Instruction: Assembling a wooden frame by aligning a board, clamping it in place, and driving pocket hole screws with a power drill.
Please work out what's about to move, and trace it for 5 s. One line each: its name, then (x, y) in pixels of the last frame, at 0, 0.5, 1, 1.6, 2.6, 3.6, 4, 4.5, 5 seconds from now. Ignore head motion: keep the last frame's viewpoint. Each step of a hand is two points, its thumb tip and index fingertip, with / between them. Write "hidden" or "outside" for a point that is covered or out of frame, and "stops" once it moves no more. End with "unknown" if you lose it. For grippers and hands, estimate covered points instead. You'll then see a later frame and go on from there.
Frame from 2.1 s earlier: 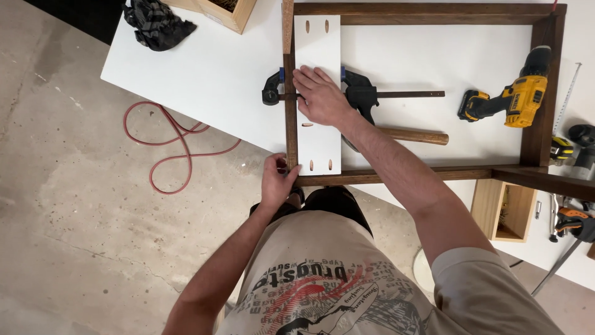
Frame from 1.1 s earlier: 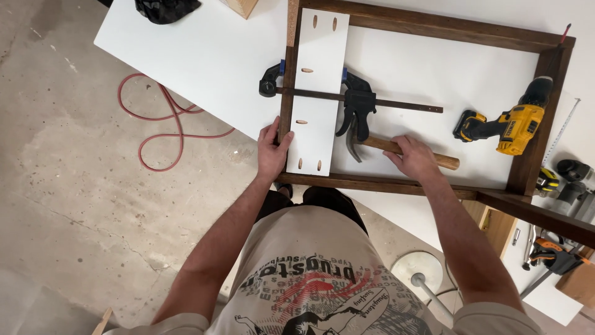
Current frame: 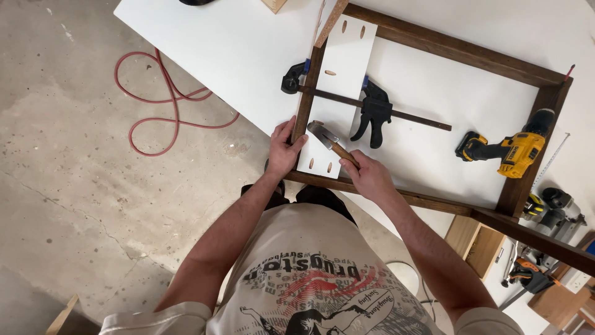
claw hammer with wooden handle: (340, 152) (341, 153) (342, 154) (411, 150) (464, 142) (452, 127) (453, 126) (459, 127) (377, 180)
left hand: (306, 138)/(295, 117) (307, 137)/(295, 117) (306, 137)/(295, 117) (313, 109)/(300, 101) (348, 70)/(332, 41) (298, 158)/(307, 141) (293, 176)/(302, 164) (293, 177)/(302, 164) (294, 180)/(301, 169)
right hand: (343, 161)/(350, 164) (342, 163)/(349, 165) (343, 162)/(349, 164) (405, 161)/(406, 158) (449, 156)/(453, 150) (437, 140)/(449, 137) (437, 142)/(454, 136) (444, 133)/(452, 135) (375, 197)/(376, 192)

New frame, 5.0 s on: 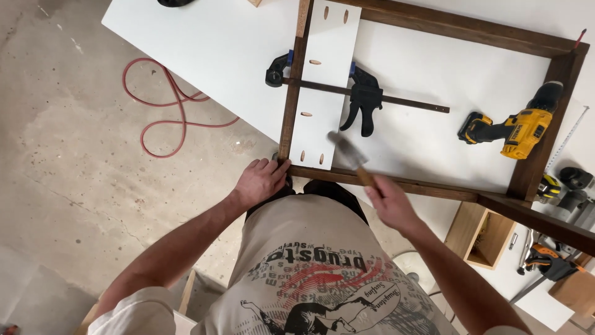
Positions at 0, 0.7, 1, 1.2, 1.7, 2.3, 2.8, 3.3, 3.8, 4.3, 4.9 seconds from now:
claw hammer with wooden handle: (362, 171) (324, 185) (325, 185) (324, 186) (324, 187) (355, 174) (440, 135) (459, 110) (450, 115) stops
left hand: (284, 175)/(290, 164) (283, 176)/(290, 164) (282, 176)/(290, 164) (282, 177)/(289, 164) (282, 176)/(290, 164) (289, 156)/(295, 138) (297, 128)/(299, 109) (286, 166)/(290, 151) (269, 109)/(264, 98) (282, 60)/(283, 60) (278, 62)/(284, 59)
right hand: (364, 188)/(367, 183) (332, 201)/(335, 192) (333, 200)/(335, 192) (331, 200)/(334, 193) (331, 201)/(334, 194) (355, 187)/(354, 184) (431, 150)/(432, 145) (443, 130)/(458, 121) (437, 130)/(452, 124) (388, 96)/(361, 97) (383, 99)/(360, 98)

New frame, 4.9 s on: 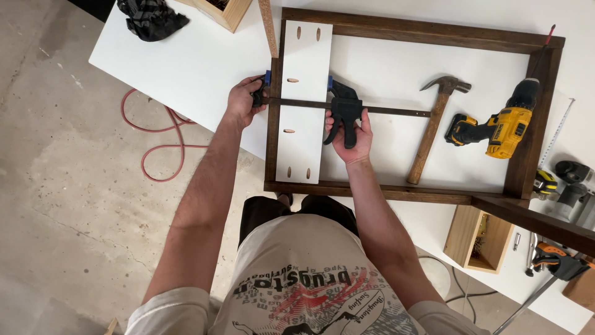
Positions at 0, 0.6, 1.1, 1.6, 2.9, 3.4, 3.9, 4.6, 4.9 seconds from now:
black and blue bar clamp: (340, 107) (339, 138) (338, 158) (336, 160) stops
yellow and black cordless drill: (502, 128) (502, 128) (502, 128) (502, 128) (502, 128) (504, 129) (531, 126) (402, 163) (401, 161)
left hand: (260, 82)/(265, 79) (258, 116)/(264, 113) (258, 137)/(263, 133) (258, 137)/(263, 133) outside unknown
right hand: (365, 109)/(341, 110) (356, 139)/(335, 140) (341, 165)/(325, 166) (335, 160)/(329, 174) (461, 164)/(474, 167) (476, 129)/(501, 133) (503, 120)/(505, 124) (379, 168)/(382, 185) (376, 167)/(382, 185)

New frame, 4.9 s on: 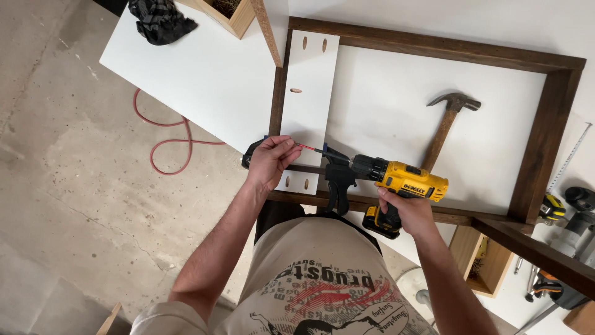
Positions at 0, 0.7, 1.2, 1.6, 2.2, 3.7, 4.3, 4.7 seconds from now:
yellow and black cordless drill: (402, 185) (399, 176) (392, 170) (385, 171) (383, 170) (378, 170) stops
left hand: (290, 142)/(289, 139) (301, 144)/(304, 141) (298, 141)/(294, 135) (295, 140)/(291, 135) (288, 133)/(269, 138) stops
right hand: (377, 186)/(381, 205) (379, 180)/(382, 187) (372, 173)/(376, 180) (367, 174)/(367, 177) (365, 172)/(365, 178) (359, 173)/(361, 179) stops

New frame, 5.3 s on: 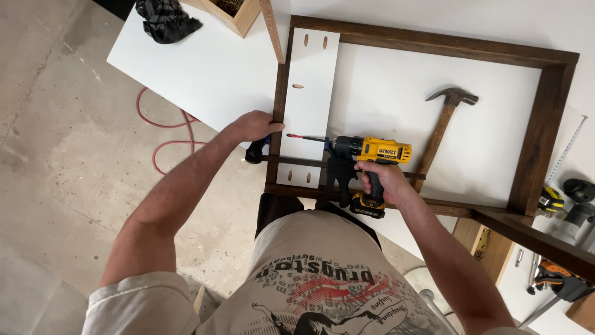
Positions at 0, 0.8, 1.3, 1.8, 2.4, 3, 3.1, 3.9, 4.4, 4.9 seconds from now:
yellow and black cordless drill: (377, 158) (508, 175) (498, 164) stops
left hand: (287, 126)/(268, 135) (285, 135)/(270, 133) (284, 136)/(269, 133) (263, 149)/(253, 133) (275, 182)/(265, 164) (277, 180)/(265, 165) (277, 180)/(266, 165) (302, 202)/(314, 190) (290, 197)/(288, 186) (278, 194)/(276, 186)
right hand: (359, 164)/(359, 169) (480, 160)/(495, 152) (483, 153)/(483, 148) (442, 180)/(456, 181) (298, 219)/(297, 195) (307, 215)/(303, 193) (311, 215)/(306, 194) (345, 182)/(351, 181) (341, 173)/(333, 180) (347, 168)/(329, 178)

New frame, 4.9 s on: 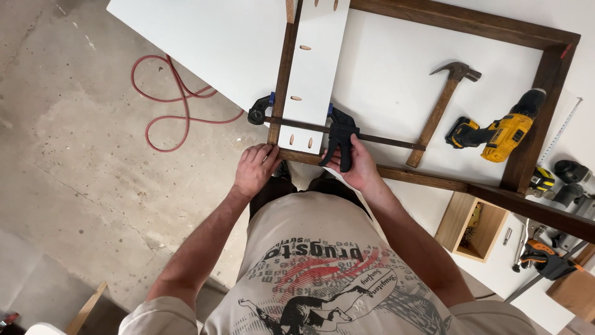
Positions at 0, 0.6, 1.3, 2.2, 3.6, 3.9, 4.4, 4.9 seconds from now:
black and blue bar clamp: (337, 132) (338, 133) (339, 132) (336, 134) (339, 128) (339, 113) (345, 88) (345, 91)
left hand: (280, 158)/(278, 148) (302, 166)/(311, 155) (269, 102)/(253, 90) (269, 105)/(266, 97) (265, 102)/(264, 95) (267, 89)/(263, 89) (269, 64)/(264, 79) (268, 63)/(264, 78)
right hand: (352, 132)/(332, 143) (361, 138)/(337, 137) (358, 140)/(338, 137) (357, 138)/(335, 136) (342, 141)/(345, 142) (349, 125)/(362, 115) (349, 64)/(356, 69) (347, 63)/(353, 67)

